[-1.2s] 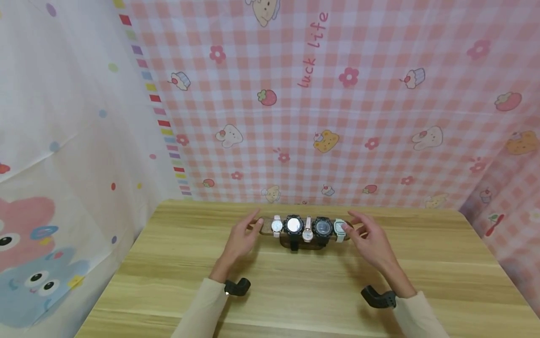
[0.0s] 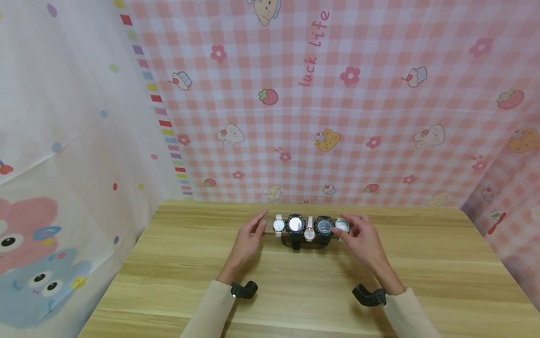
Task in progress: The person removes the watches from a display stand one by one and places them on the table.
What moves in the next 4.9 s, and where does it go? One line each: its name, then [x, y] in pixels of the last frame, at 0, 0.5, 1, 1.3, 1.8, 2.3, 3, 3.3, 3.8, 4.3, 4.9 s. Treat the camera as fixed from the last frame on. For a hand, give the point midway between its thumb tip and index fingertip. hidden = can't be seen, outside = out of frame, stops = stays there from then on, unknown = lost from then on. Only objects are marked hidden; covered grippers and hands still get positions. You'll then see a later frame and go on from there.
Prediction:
mint green digital watch: [342, 226] [342, 227] [342, 226] [342, 227] [349, 226] [361, 229] [373, 240] [370, 247] [364, 258] [358, 264] [354, 267]
right hand: [332, 220] [335, 222] [335, 222] [336, 222] [341, 223] [353, 225] [363, 236] [361, 242] [355, 254] [349, 258] [343, 261]

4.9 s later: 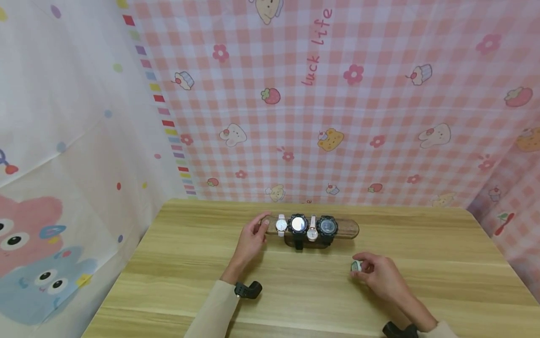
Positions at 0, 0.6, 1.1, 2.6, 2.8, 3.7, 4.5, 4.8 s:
black digital sports watch: [327, 227] [327, 227] [327, 227] [327, 227] [327, 226] [327, 226] [334, 226] [339, 227]
right hand: [346, 262] [344, 264] [344, 263] [326, 219] [324, 220] [323, 220] [329, 219] [333, 220]

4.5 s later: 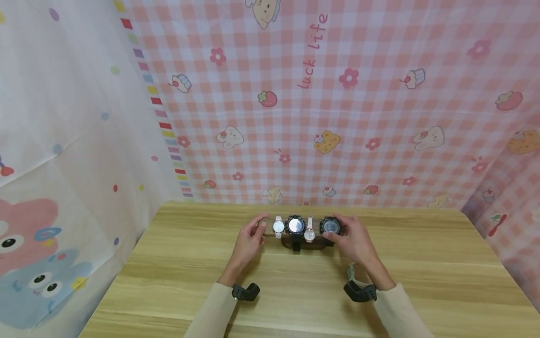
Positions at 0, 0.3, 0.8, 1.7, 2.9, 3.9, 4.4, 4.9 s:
black digital sports watch: [331, 228] [335, 228] [343, 228] [350, 230] [364, 231] [340, 251] [330, 262] [327, 264]
right hand: [326, 221] [330, 222] [337, 222] [343, 222] [355, 225] [330, 245] [319, 256] [316, 257]

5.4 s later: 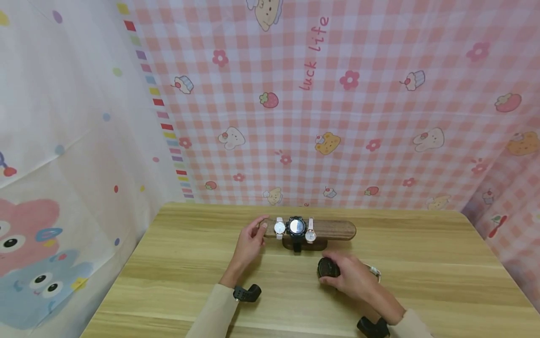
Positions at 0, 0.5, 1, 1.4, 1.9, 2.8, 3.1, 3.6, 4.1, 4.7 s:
right hand: [317, 262] [316, 264] [315, 264] [315, 264] [316, 253] [312, 233] [307, 231] [305, 230] stops

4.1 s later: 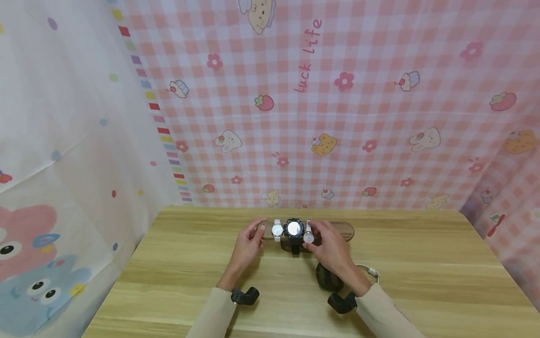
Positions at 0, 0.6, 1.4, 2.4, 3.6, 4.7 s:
small pink-strap watch: [309, 237] [311, 236] [318, 233] [334, 232] [344, 230] [354, 229]
right hand: [303, 231] [305, 228] [312, 228] [327, 227] [337, 226] [346, 224]

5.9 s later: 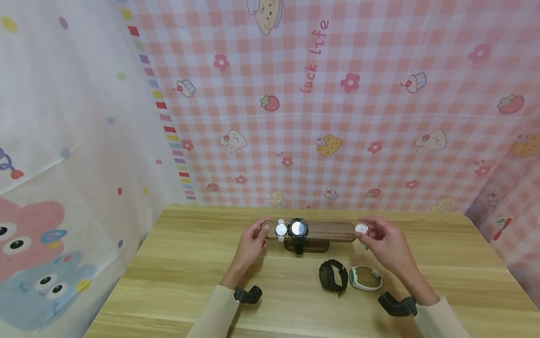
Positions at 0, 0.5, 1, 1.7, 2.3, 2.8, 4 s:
small pink-strap watch: [361, 229] [346, 234] [330, 241] [303, 259] [298, 268] [299, 272] [301, 278]
right hand: [352, 226] [338, 230] [322, 237] [296, 253] [291, 261] [293, 264] [294, 267]

